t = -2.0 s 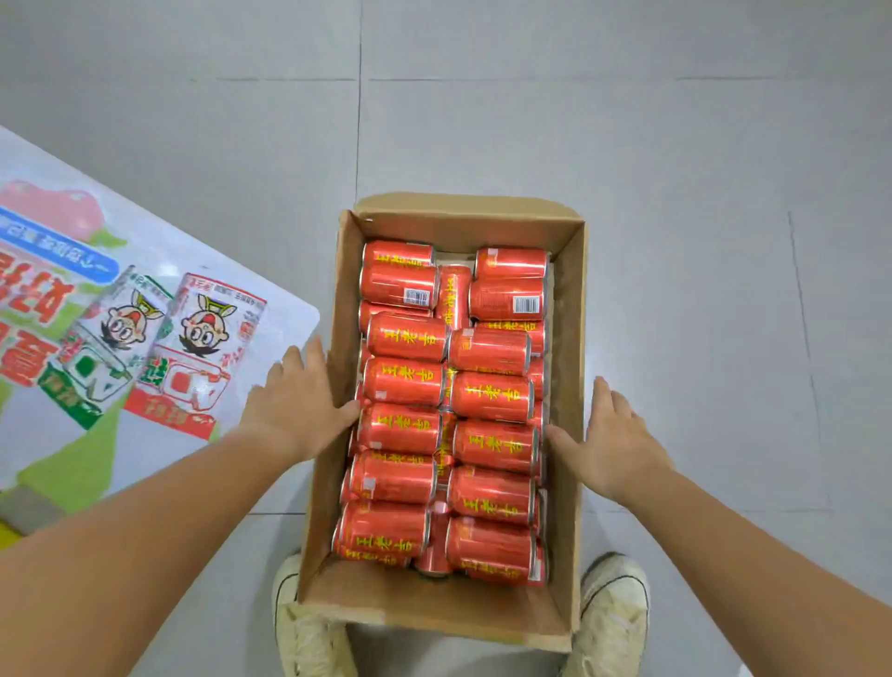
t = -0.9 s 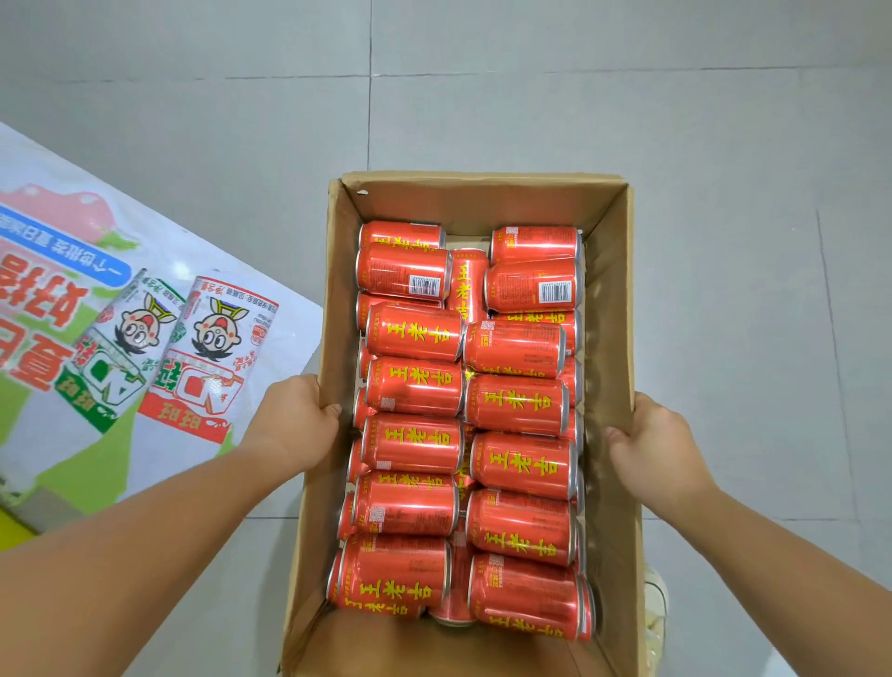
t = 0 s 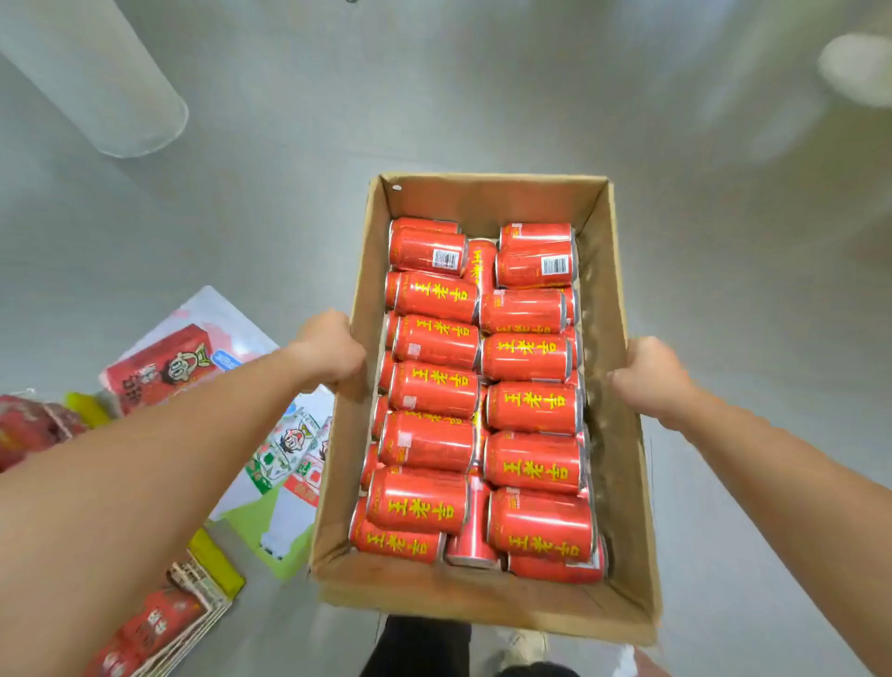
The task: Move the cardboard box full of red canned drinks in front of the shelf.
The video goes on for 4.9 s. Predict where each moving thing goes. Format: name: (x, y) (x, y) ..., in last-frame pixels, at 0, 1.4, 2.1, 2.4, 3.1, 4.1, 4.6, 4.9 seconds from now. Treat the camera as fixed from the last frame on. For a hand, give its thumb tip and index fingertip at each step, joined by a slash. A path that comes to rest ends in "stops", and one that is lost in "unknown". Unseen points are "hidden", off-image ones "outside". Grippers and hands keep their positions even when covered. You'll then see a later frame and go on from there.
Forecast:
open cardboard box of red cans: (485, 405) outside outside outside outside outside outside outside
red drink can: (433, 296) outside outside outside outside outside outside outside
red drink can: (527, 310) outside outside outside outside outside outside outside
red drink can: (436, 342) outside outside outside outside outside outside outside
red drink can: (527, 357) outside outside outside outside outside outside outside
red drink can: (433, 389) outside outside outside outside outside outside outside
red drink can: (532, 408) outside outside outside outside outside outside outside
left hand: (351, 372)/(352, 373) outside outside outside outside outside outside outside
right hand: (616, 381)/(610, 381) outside outside outside outside outside outside outside

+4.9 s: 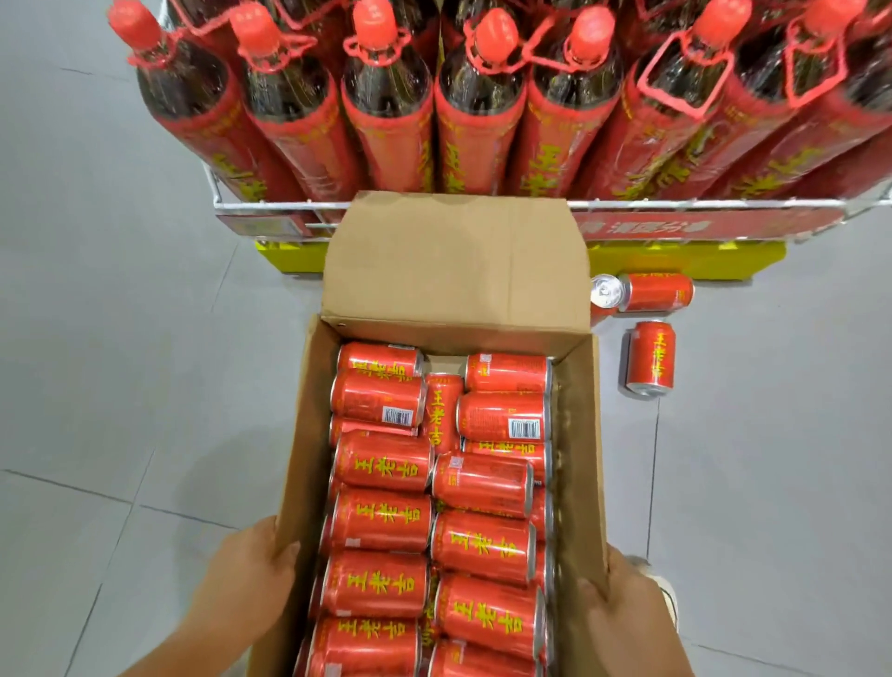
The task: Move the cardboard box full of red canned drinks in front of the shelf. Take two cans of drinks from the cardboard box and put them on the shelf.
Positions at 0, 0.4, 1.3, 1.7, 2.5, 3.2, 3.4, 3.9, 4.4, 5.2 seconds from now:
open cardboard box of red cans: (443, 489) (448, 475) (438, 452) (439, 466) (432, 520) (425, 529) stops
red drink can: (383, 462) (395, 436) (394, 431) (394, 433) (390, 483) (394, 445) (396, 444) (395, 435) (293, 402) hidden
red drink can: (482, 483) (486, 449) (486, 443) (487, 443) (482, 491) (475, 453) (469, 448) (481, 437) (468, 368) hidden
red drink can: (379, 519) (396, 488) (391, 479) (391, 483) (385, 538) (389, 497) (389, 497) (389, 497) (389, 497) hidden
red drink can: (482, 546) (491, 504) (489, 492) (489, 495) (484, 548) (483, 507) (483, 507) (483, 507) (483, 507) hidden
red drink can: (374, 584) (396, 545) (387, 535) (388, 537) (383, 596) (384, 551) (384, 551) (384, 551) (384, 551) hidden
red drink can: (488, 614) (500, 562) (494, 548) (496, 551) (493, 607) (494, 564) (494, 564) (494, 564) (494, 564) hidden
left hand: (294, 543)/(297, 539) (316, 514)/(318, 518) (329, 421)/(310, 401) (326, 421)/(327, 422) (313, 469)/(314, 469) (380, 477)/(372, 408) (386, 464)/(388, 409) (395, 457)/(384, 404) (316, 393)/(310, 353) unknown
right hand: (584, 580)/(582, 548) (583, 529)/(565, 504) (550, 364)/(580, 335) (567, 425)/(565, 419) (568, 471)/(558, 469) (494, 455)/(499, 404) (470, 471)/(472, 422) (474, 453)/(480, 412) (460, 386)/(469, 351) unknown

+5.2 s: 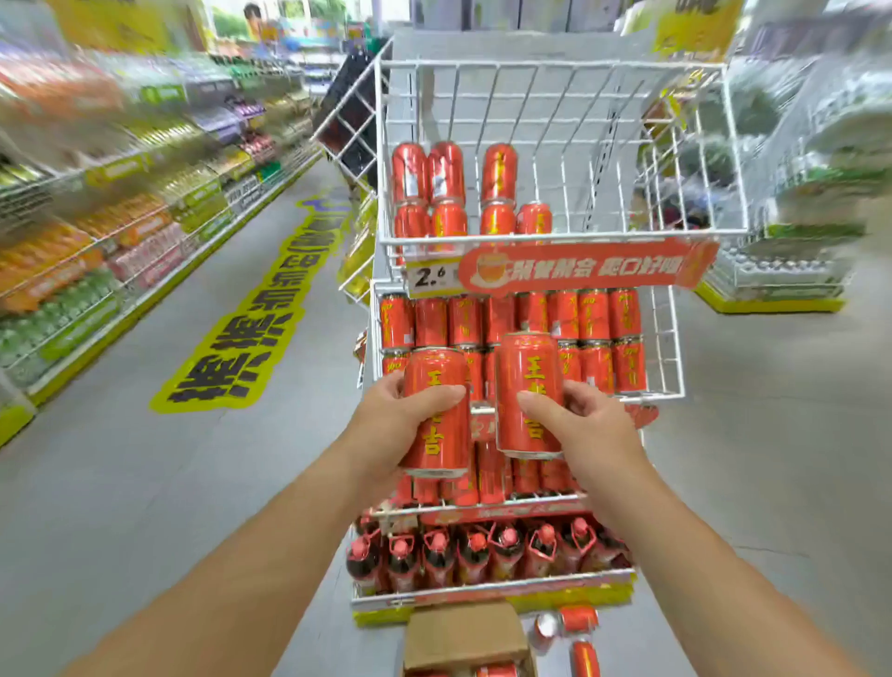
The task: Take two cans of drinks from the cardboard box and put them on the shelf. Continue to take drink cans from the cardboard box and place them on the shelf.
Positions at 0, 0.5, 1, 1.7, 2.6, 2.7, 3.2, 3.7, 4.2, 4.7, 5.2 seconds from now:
red drink can: (436, 412) (562, 141) (571, 172) (571, 233) (565, 237) (566, 236) (572, 233) (570, 222) stops
red drink can: (530, 395) (669, 143) (615, 192) (599, 237) (594, 238) (594, 239) (597, 237) (607, 224) stops
left hand: (470, 402)/(455, 382) (592, 126)/(571, 130) (602, 159)/(562, 158) (590, 216)/(551, 207) (582, 220)/(546, 208) (581, 220)/(545, 206) (590, 221)/(549, 191) (582, 216)/(538, 190) (538, 311)/(493, 246) (446, 555)/(399, 497) outside
right hand: (514, 393)/(522, 390) (655, 139)/(653, 158) (602, 193)/(606, 200) (588, 237)/(595, 241) (588, 238)/(592, 234) (589, 238)/(592, 234) (589, 235)/(594, 234) (598, 224)/(610, 214) (585, 270)/(599, 224) (501, 527)/(507, 466) outside

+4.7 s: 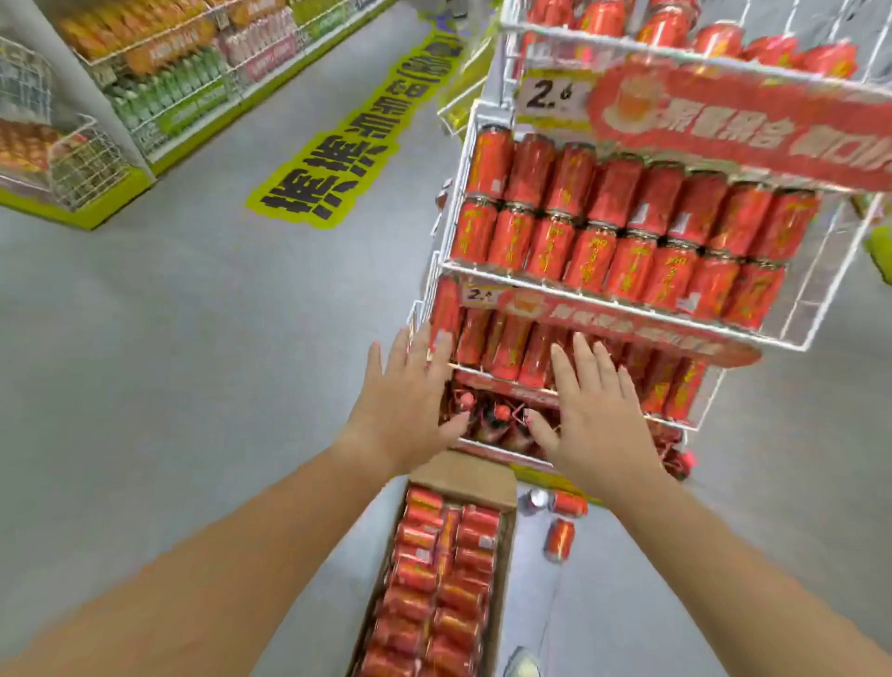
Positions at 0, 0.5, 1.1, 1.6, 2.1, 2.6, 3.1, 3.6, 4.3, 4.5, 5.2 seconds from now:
red drink can: (414, 575) (414, 575) (418, 579) (421, 568) (427, 541) (427, 469) (521, 257) outside outside outside outside
red drink can: (463, 596) (463, 596) (453, 593) (465, 569) (472, 537) (510, 467) (759, 290) outside outside outside outside
left hand: (465, 412)/(436, 345) (429, 560)/(414, 514) (411, 589)/(410, 559) (425, 575)/(413, 542) (425, 550)/(420, 527) (428, 473)/(433, 443) (544, 203)/(578, 227) outside outside outside outside
right hand: (530, 408)/(559, 354) (471, 558)/(484, 524) (449, 600)/(458, 570) (459, 577)/(468, 561) (467, 543)/(475, 531) (498, 464)/(521, 453) (696, 270)/(741, 279) outside outside outside outside/(797, 7)

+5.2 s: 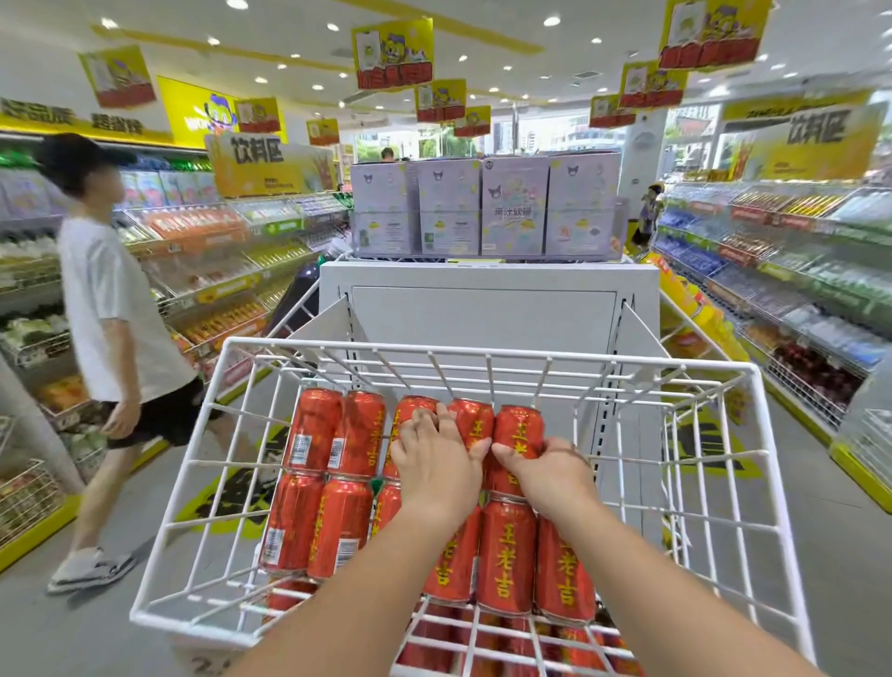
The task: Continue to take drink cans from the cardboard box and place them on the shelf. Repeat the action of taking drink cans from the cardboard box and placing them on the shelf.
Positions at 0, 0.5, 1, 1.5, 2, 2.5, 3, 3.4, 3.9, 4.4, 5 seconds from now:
left hand: (483, 429)/(434, 397) (460, 430)/(427, 396) (475, 441)/(438, 400) (454, 499)/(417, 428) outside/(234, 621) outside outside outside outside outside outside
right hand: (496, 438)/(534, 448) (488, 451)/(513, 445) (501, 452)/(533, 454) (487, 505)/(526, 443) outside/(394, 616) outside outside outside outside outside outside

